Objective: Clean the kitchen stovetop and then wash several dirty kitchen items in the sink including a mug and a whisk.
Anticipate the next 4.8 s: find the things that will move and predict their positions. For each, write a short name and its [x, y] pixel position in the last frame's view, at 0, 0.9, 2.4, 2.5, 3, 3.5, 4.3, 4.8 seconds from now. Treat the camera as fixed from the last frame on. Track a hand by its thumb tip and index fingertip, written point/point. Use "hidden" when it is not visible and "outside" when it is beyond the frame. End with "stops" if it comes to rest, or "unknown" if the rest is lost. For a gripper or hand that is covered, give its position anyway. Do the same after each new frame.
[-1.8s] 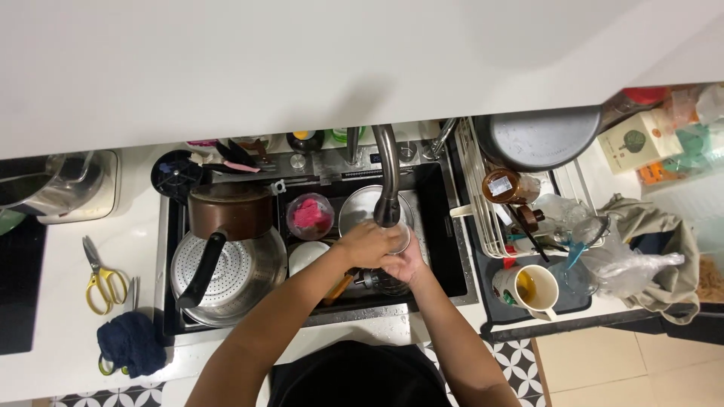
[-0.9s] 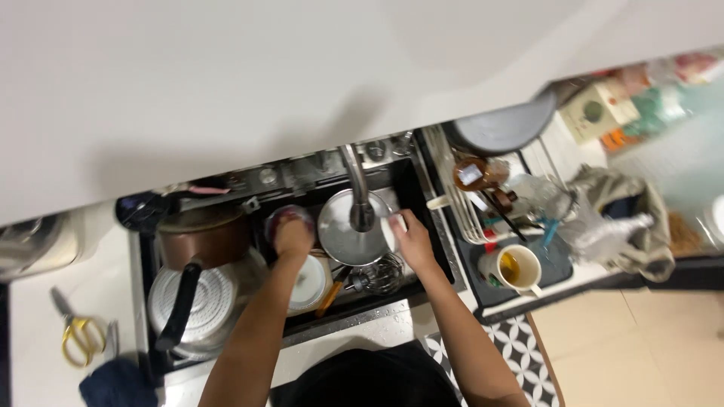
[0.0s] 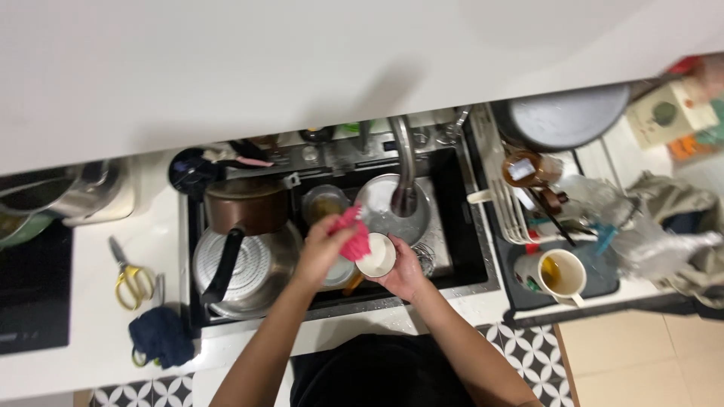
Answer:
pink dishcloth: [352, 235] [365, 255] [363, 248] [358, 239] [359, 236] [369, 249] [375, 250] [376, 254]
left hand: [352, 228]/[356, 225] [366, 240]/[350, 232] [333, 195]/[354, 216] [323, 187]/[339, 202] [327, 191]/[323, 185] [371, 247]/[360, 231] [382, 248]/[382, 242] [383, 250]/[366, 239]

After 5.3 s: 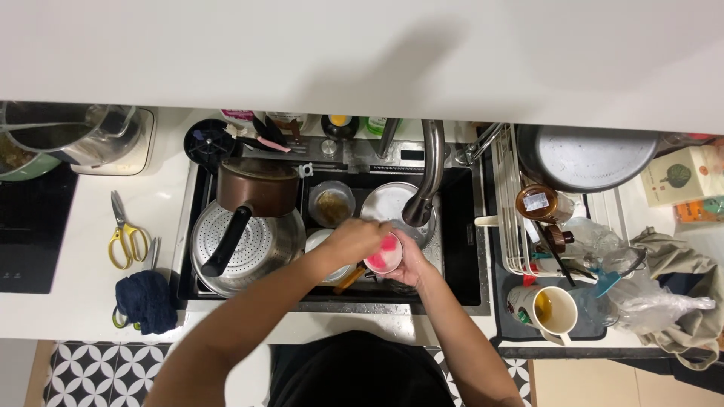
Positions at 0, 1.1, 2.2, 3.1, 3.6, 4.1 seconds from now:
small white ribbed ramekin: [384, 253] [410, 232] [411, 236] [411, 238] [410, 237] [410, 231]
pink dishcloth: [382, 250] [334, 200] stops
left hand: [378, 244]/[383, 223] [410, 246]/[401, 231] [406, 223]/[399, 223] [409, 227]/[399, 224] [419, 235]/[409, 223] [410, 229]/[405, 219]
right hand: [395, 228]/[373, 241] [423, 215]/[398, 213] [414, 218]/[390, 230] [413, 219]/[386, 233] [409, 214]/[388, 218] [415, 207]/[387, 210]

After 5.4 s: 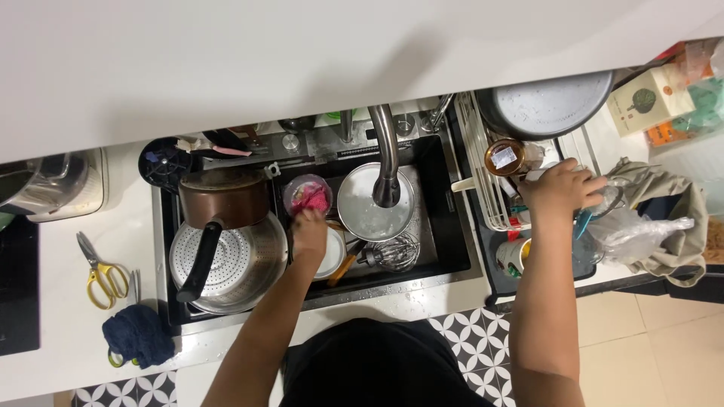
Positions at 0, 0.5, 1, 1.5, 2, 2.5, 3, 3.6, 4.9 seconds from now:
small white ribbed ramekin: [545, 181] [556, 193] stops
small metal piece: hidden hidden [370, 225] [368, 215] [364, 214] [358, 214] [359, 213] [360, 211] [389, 181]
left hand: [314, 230]/[310, 222] [344, 235]/[339, 233] [376, 231]/[370, 225] [369, 213]/[366, 207] [369, 216]/[366, 207] [364, 216]/[359, 208] [363, 216]/[361, 208] [356, 221]/[362, 205] [237, 358]/[232, 359]
right hand: [513, 181]/[573, 171] [473, 206]/[480, 195] [377, 202]/[371, 198] [377, 206]/[376, 199] [372, 206]/[367, 206] [370, 209]/[365, 211] [366, 209]/[368, 210] [368, 207]/[367, 210] [390, 171]/[388, 181]

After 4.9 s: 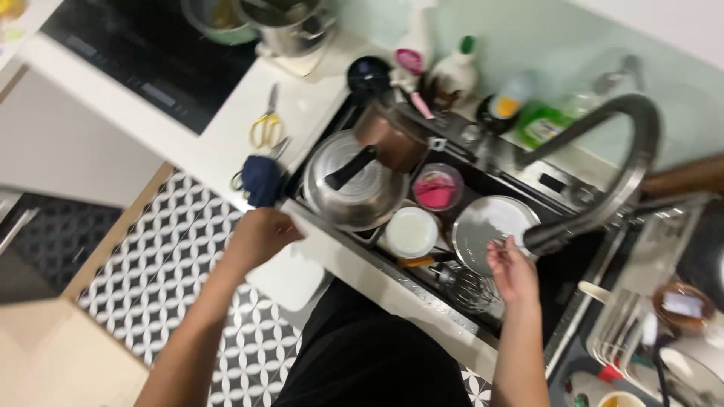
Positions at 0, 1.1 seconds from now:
white trash bin lid: [287, 276] [278, 301]
left hand: [304, 239]/[301, 236] [284, 268]/[275, 262]
right hand: [508, 239]/[498, 243] [502, 256]/[502, 263]

